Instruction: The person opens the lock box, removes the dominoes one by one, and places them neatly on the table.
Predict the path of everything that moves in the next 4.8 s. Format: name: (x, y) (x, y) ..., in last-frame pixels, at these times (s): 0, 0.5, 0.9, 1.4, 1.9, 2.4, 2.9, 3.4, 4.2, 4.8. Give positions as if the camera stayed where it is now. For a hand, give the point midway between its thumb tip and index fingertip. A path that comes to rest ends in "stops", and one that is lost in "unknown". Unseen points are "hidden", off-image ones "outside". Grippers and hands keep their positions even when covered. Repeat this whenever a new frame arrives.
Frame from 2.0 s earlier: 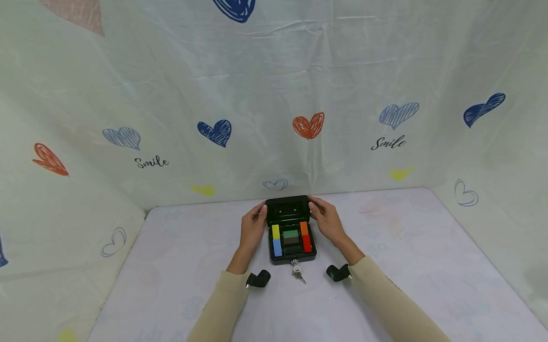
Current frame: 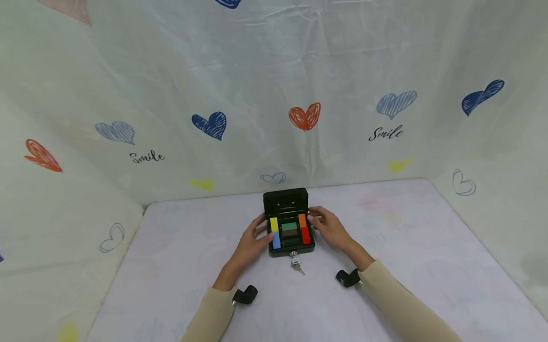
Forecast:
left hand: (266, 225) (270, 236) stops
right hand: (307, 215) (309, 218) (309, 220) (311, 223) (313, 225) (309, 230) (306, 232) (305, 233) stops

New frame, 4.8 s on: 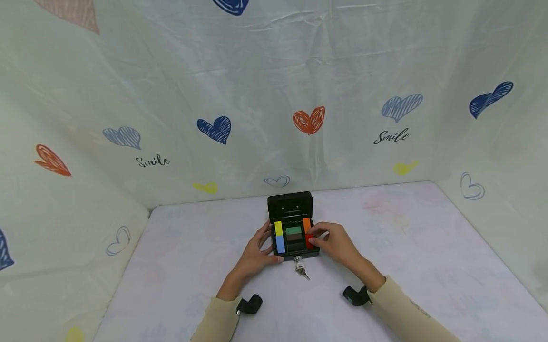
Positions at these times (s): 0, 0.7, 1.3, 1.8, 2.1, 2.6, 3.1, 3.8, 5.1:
red domino: (311, 241) (314, 238) (322, 233) (328, 231) (331, 230) (335, 227) (336, 226) (335, 222) (336, 219)
right hand: (307, 240) (312, 236) (321, 231) (327, 229) (331, 228) (336, 225) (336, 223) (336, 221) (336, 217)

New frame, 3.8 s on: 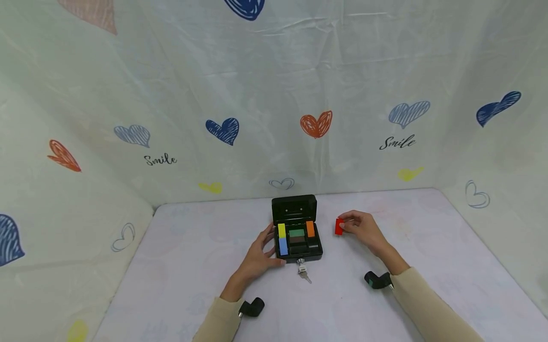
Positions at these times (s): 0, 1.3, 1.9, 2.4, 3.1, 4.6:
right hand: (340, 224) (340, 221) (339, 221) (340, 221) (342, 221) (313, 233)

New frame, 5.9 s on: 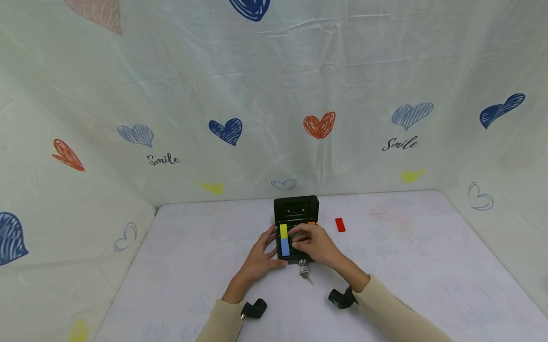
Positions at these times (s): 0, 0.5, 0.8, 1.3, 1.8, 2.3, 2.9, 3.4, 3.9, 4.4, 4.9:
blue domino: (285, 247) (285, 247) (285, 247) (285, 247) (285, 247) (285, 248) (285, 248) (284, 249) (286, 247) (296, 243) (311, 242)
right hand: (289, 242) (286, 242) (285, 242) (285, 242) (284, 244) (283, 245) (282, 245) (280, 246) (283, 246) (294, 241) (309, 239)

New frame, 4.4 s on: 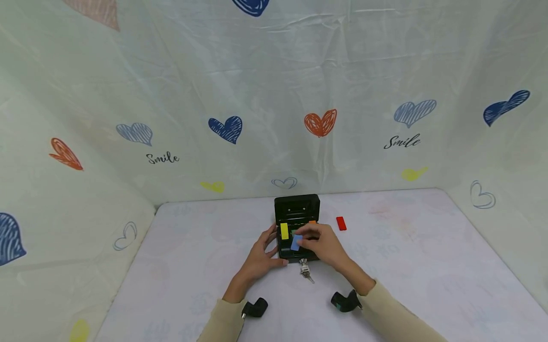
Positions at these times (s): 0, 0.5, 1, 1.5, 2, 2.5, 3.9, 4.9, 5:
blue domino: (296, 242) (312, 241) (330, 236) (347, 230) (352, 226) stops
right hand: (294, 240) (310, 238) (330, 234) (346, 227) (353, 223) (354, 221) (350, 221) stops

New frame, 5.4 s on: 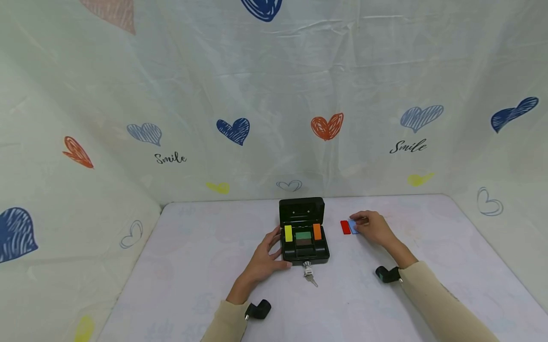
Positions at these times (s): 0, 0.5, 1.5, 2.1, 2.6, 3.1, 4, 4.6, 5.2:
orange domino: (318, 232) (318, 232) (318, 232) (318, 232) (318, 231) (318, 232) (318, 231) (319, 229) (335, 224)
right hand: (353, 225) (352, 222) (328, 232) (320, 230) (319, 230) (318, 231) (314, 233) (318, 230) (335, 224)

